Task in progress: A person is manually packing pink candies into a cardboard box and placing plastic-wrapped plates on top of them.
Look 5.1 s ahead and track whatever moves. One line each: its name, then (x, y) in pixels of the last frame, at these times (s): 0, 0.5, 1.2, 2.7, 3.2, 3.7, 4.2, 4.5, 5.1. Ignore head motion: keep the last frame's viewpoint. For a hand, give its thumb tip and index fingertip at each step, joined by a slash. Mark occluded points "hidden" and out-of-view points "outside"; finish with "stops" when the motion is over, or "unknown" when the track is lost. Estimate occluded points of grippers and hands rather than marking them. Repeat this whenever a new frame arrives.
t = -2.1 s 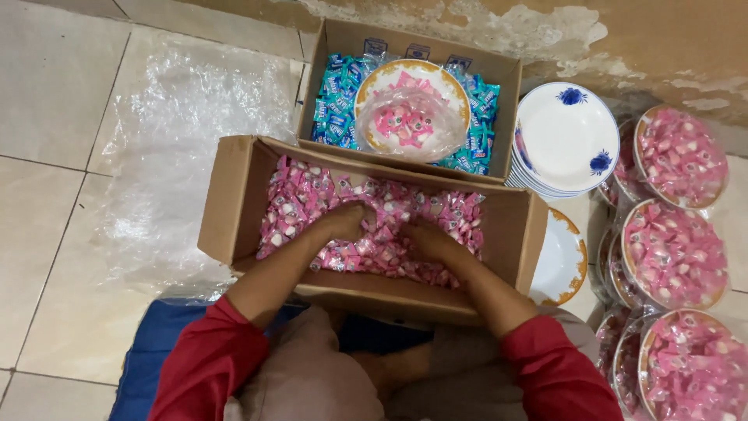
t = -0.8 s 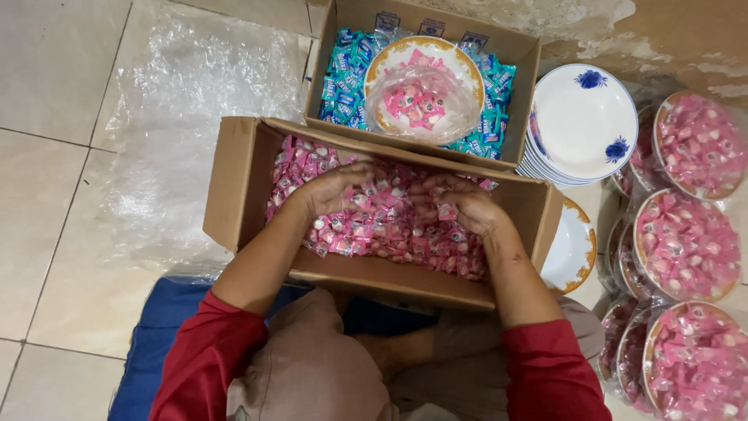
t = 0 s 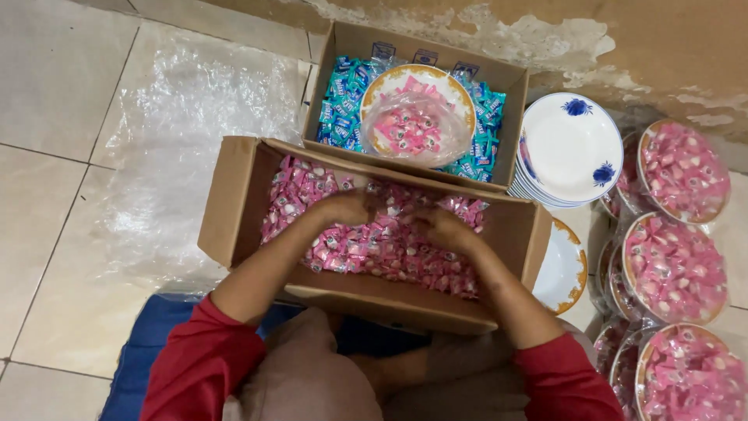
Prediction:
left hand: (375, 214)/(378, 220) (362, 190)/(371, 180) (361, 196)/(366, 190) (365, 126)/(373, 101) (383, 223)/(395, 218) (373, 203)/(375, 197) (369, 193)/(375, 186) (364, 202)/(378, 182) (362, 209)/(373, 194)
right hand: (416, 228)/(407, 223) (418, 217)/(412, 200) (427, 204)/(409, 199) (385, 135)/(376, 125) (416, 236)/(406, 238) (421, 236)/(414, 229) (421, 226)/(424, 210) (427, 222)/(419, 204) (432, 215)/(412, 200)

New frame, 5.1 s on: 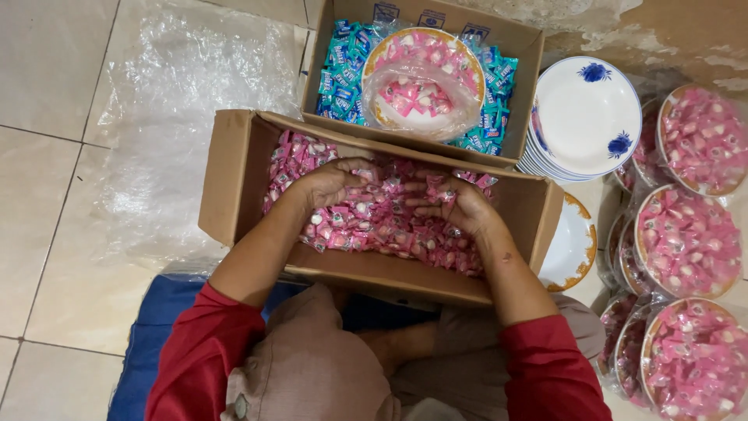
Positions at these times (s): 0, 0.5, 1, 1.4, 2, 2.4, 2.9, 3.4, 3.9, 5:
handful of pink candies: (397, 189) (434, 97) hidden hidden hidden hidden hidden hidden hidden hidden
handful of pink candies: hidden hidden hidden (396, 183) (391, 190) (386, 187) (405, 199) (404, 122) hidden hidden
left hand: (365, 180)/(377, 165) (417, 105)/(427, 73) (368, 195)/(393, 172) (371, 171)/(376, 158) (367, 162)/(371, 160) (363, 156)/(377, 154) (379, 195)/(392, 182) (395, 121)/(412, 113) (366, 163)/(378, 158) (365, 173)/(373, 155)
right hand: (438, 187)/(418, 171) (456, 95)/(459, 73) (409, 214)/(403, 185) (419, 195)/(419, 180) (422, 176)/(412, 173) (428, 186)/(420, 171) (439, 196)/(425, 188) (395, 114)/(388, 103) (430, 124)/(418, 125) (434, 179)/(422, 171)

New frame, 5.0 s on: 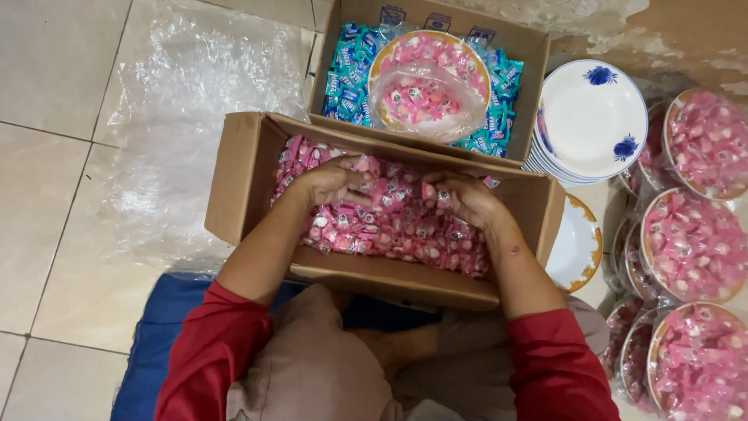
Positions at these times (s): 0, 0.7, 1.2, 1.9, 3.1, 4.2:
handful of pink candies: (399, 191) (403, 193) (436, 152) hidden hidden hidden
handful of pink candies: hidden hidden hidden (402, 191) (408, 191) (395, 133)
left hand: (370, 179)/(378, 161) (365, 191)/(386, 171) (404, 152)/(426, 154) (370, 195)/(383, 190) (375, 178)/(370, 174) (390, 149)/(397, 154)
right hand: (439, 186)/(427, 178) (446, 183)/(428, 176) (467, 143)/(466, 123) (423, 206)/(423, 188) (442, 167)/(445, 187) (398, 121)/(390, 116)

